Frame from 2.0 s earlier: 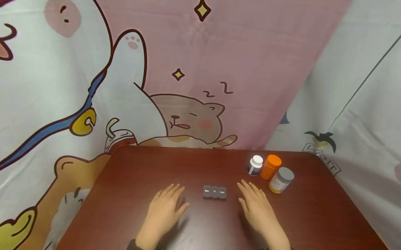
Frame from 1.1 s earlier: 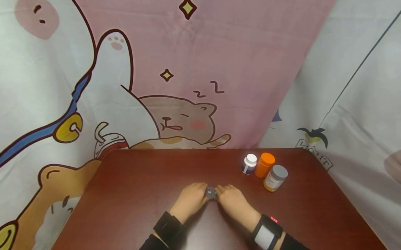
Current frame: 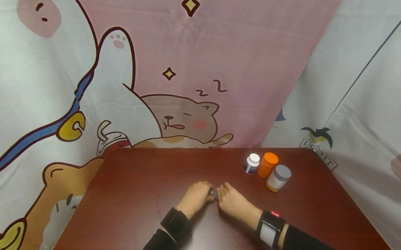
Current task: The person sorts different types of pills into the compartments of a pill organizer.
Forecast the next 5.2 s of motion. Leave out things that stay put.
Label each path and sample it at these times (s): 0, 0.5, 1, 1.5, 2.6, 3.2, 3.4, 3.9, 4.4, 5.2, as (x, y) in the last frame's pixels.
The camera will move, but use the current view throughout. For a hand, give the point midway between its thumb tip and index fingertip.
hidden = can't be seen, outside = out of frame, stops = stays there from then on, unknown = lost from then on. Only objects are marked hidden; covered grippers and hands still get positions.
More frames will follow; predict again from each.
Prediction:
gray pill bottle with white and yellow label: (277, 181) (277, 181) (277, 181) (277, 181) (277, 181) (276, 180) (272, 186) (240, 211) (221, 223) (221, 223)
gray bottle cap with orange inside: (283, 172) (283, 172) (283, 172) (283, 172) (283, 172) (283, 172) (278, 179) (244, 203) (225, 218) (226, 219)
left hand: (212, 197) (212, 197) (212, 197) (213, 197) (213, 205) (215, 209) (218, 213) (223, 220) (228, 226) (227, 228)
right hand: (218, 196) (220, 195) (219, 184) (218, 179) (278, 172) (282, 175) (277, 179) (242, 204) (220, 222) (219, 221)

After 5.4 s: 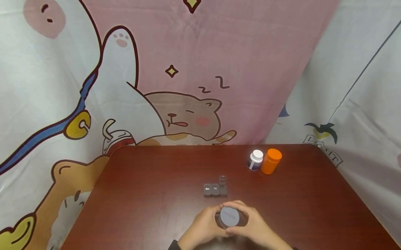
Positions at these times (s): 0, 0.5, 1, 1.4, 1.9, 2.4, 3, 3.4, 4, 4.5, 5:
right hand: (224, 219) (226, 219) (229, 221) (225, 221) (226, 222) (233, 221) (228, 220) (228, 220) (233, 213) (231, 223) (226, 221)

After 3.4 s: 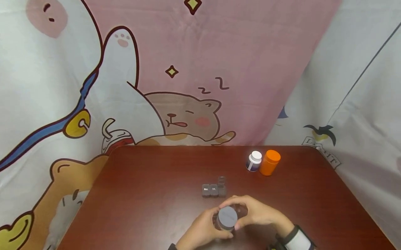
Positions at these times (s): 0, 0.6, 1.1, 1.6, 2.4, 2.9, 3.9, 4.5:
right hand: (226, 220) (231, 213) (229, 223) (224, 221) (227, 215) (233, 225) (222, 224) (223, 217)

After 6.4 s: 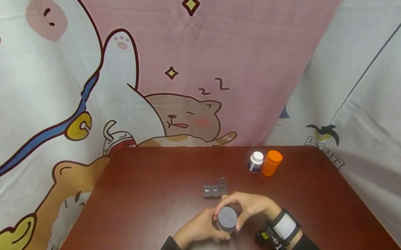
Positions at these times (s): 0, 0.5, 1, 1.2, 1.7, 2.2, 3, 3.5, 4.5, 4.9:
gray pill bottle with white and yellow label: (224, 222) (224, 221) (225, 222) (225, 222) (225, 222) (226, 222) (225, 223) (224, 222) (238, 192) (234, 189)
gray bottle cap with orange inside: (227, 217) (229, 216) (237, 200) (248, 197) (279, 213) (286, 217) (290, 219) stops
left hand: (231, 230) (231, 231) (231, 230) (231, 230) (231, 229) (231, 229) (209, 190) (215, 194) stops
right hand: (225, 226) (225, 222) (236, 204) (247, 196) (279, 221) (284, 226) (241, 220) (224, 223) (235, 196) (233, 192)

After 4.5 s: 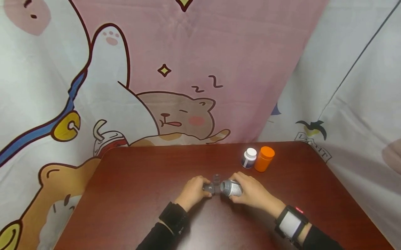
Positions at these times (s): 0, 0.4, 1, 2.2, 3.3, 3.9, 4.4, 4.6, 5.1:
gray pill bottle with white and yellow label: (232, 188) (229, 186) (226, 186) (224, 186) (228, 202) (223, 206) stops
left hand: (210, 192) (210, 192) (210, 192) (210, 193) (210, 192) (210, 192) (207, 190) (208, 201) (226, 208)
right hand: (230, 193) (228, 189) (226, 188) (226, 188) (226, 205) (222, 208) (235, 210) (247, 211) (274, 212)

